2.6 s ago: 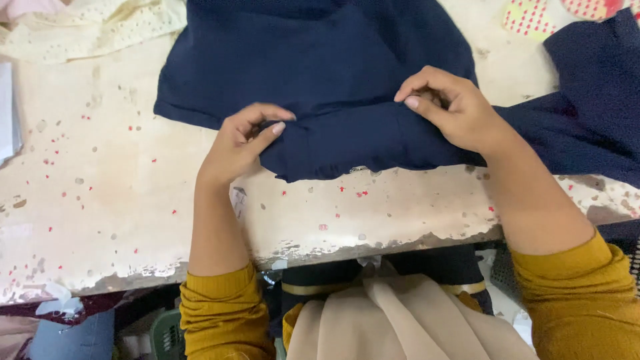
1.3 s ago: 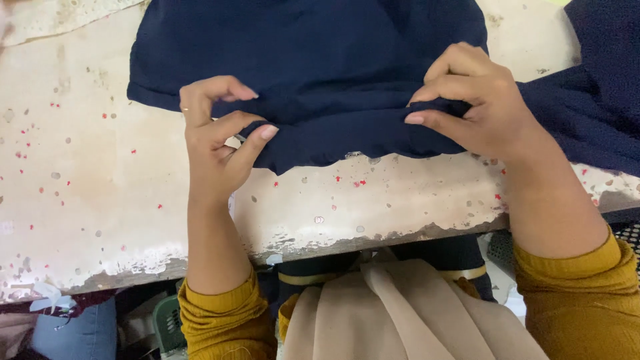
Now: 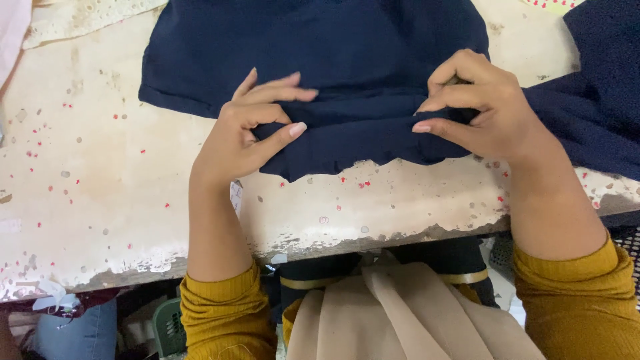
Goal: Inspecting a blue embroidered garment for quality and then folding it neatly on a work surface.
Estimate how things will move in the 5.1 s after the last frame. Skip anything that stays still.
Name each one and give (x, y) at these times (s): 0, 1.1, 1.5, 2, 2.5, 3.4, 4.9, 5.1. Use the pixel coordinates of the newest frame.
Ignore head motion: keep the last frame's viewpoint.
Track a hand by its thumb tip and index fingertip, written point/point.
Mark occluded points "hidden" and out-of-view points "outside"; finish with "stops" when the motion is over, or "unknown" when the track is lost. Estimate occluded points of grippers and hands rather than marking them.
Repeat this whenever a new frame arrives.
navy blue garment with embroidered white flowers: (360, 85) (363, 85) (363, 84) (360, 82) (360, 81) (361, 82) (386, 153) (390, 157)
left hand: (302, 127)/(285, 144) (299, 146)/(285, 156) (304, 150)/(285, 160) (303, 149)/(280, 161) (302, 157)/(274, 167) (304, 174)/(290, 151) (413, 249)/(415, 240) (409, 223)/(416, 223)
right hand: (414, 127)/(420, 113) (414, 122)/(432, 115) (411, 116)/(462, 121) (411, 114)/(406, 100) (414, 125)/(418, 116) (421, 135)/(418, 124) (411, 238)/(410, 228) (421, 222)/(420, 223)

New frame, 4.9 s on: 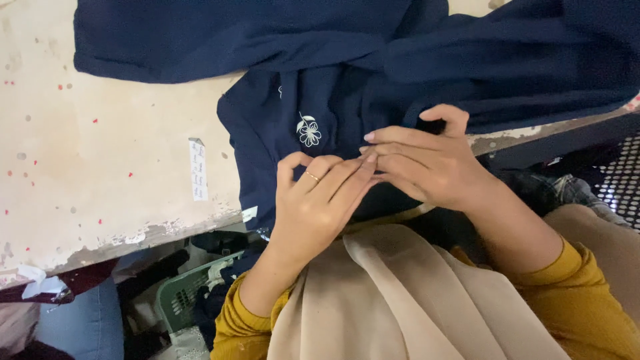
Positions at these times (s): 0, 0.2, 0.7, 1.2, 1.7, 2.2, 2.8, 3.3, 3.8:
navy blue garment with embroidered white flowers: (335, 75) (338, 78) (340, 71) (321, 57) (244, 65) (242, 70) (256, 77) (263, 72) (262, 74)
left hand: (372, 175)/(375, 167) (366, 149)/(373, 147) (357, 134)/(367, 131) (234, 122)/(237, 115) (115, 181)/(113, 176) (98, 194)/(97, 198) (105, 195)/(103, 200) (107, 181)/(109, 192) (110, 179)/(114, 191)
right hand: (373, 168)/(373, 159) (380, 149)/(382, 151) (378, 140)/(382, 138) (436, 115)/(438, 68) (516, 46)/(498, 43) (622, 19)/(613, 24) (587, 48)/(590, 55) (552, 64)/(535, 48) (505, 75)/(516, 21)

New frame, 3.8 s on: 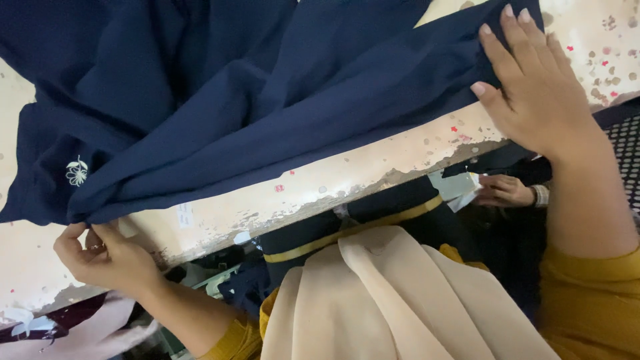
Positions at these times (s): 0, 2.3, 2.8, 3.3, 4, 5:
navy blue garment with embroidered white flowers: (235, 100) (224, 95) (204, 90) (199, 106) (205, 115) (194, 111)

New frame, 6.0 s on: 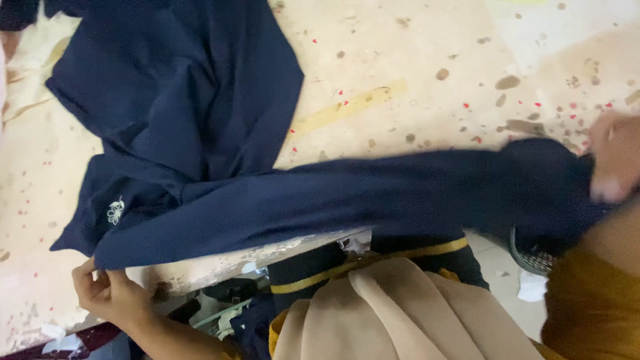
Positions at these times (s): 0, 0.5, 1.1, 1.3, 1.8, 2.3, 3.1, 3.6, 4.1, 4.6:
navy blue garment with embroidered white flowers: (205, 165) (208, 179) (273, 195) (281, 187) (298, 168) (307, 171) (306, 168) (323, 175) (271, 125) (298, 130)
left hand: (107, 255)/(108, 259) (100, 308)/(95, 314) (107, 344)/(95, 345) (100, 344)/(86, 344) (134, 290)/(115, 288) (228, 198)/(233, 198) (229, 198)/(234, 199) (210, 208)/(212, 208) outside (140, 213)/(120, 205)
right hand: (592, 153)/(609, 134) (291, 68)/(284, 58) (405, 63)/(400, 51) (384, 76)/(382, 67) outside (284, 19)/(276, 14) (300, 26)/(299, 13) outside unknown

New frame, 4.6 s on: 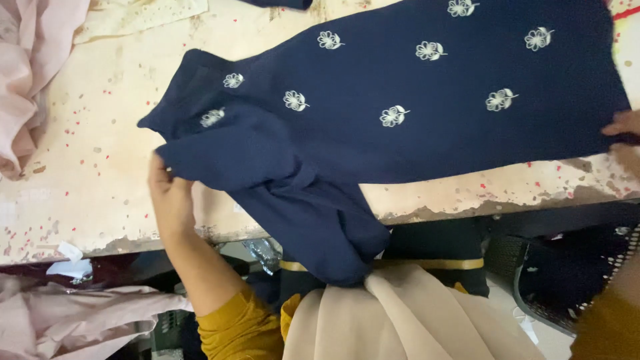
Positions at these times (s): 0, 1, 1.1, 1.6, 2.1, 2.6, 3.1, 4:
navy blue garment with embroidered white flowers: (365, 115) (373, 105) (355, 106) (391, 95) (368, 116) (388, 133) (386, 134) (384, 139)
left hand: (193, 156)/(179, 143) (165, 166)/(160, 151) (134, 156)/(124, 142) (422, 164)/(420, 111) (376, 177)/(360, 131) (360, 203)/(354, 189) (331, 215)/(325, 211) (341, 236)/(320, 214)
right hand: (606, 146)/(598, 119) (408, 147)/(396, 155) (430, 162)/(408, 157) (461, 171)/(465, 128) (444, 172)/(437, 132) (485, 190)/(472, 161) (512, 154)/(508, 153) (511, 174)/(505, 166)

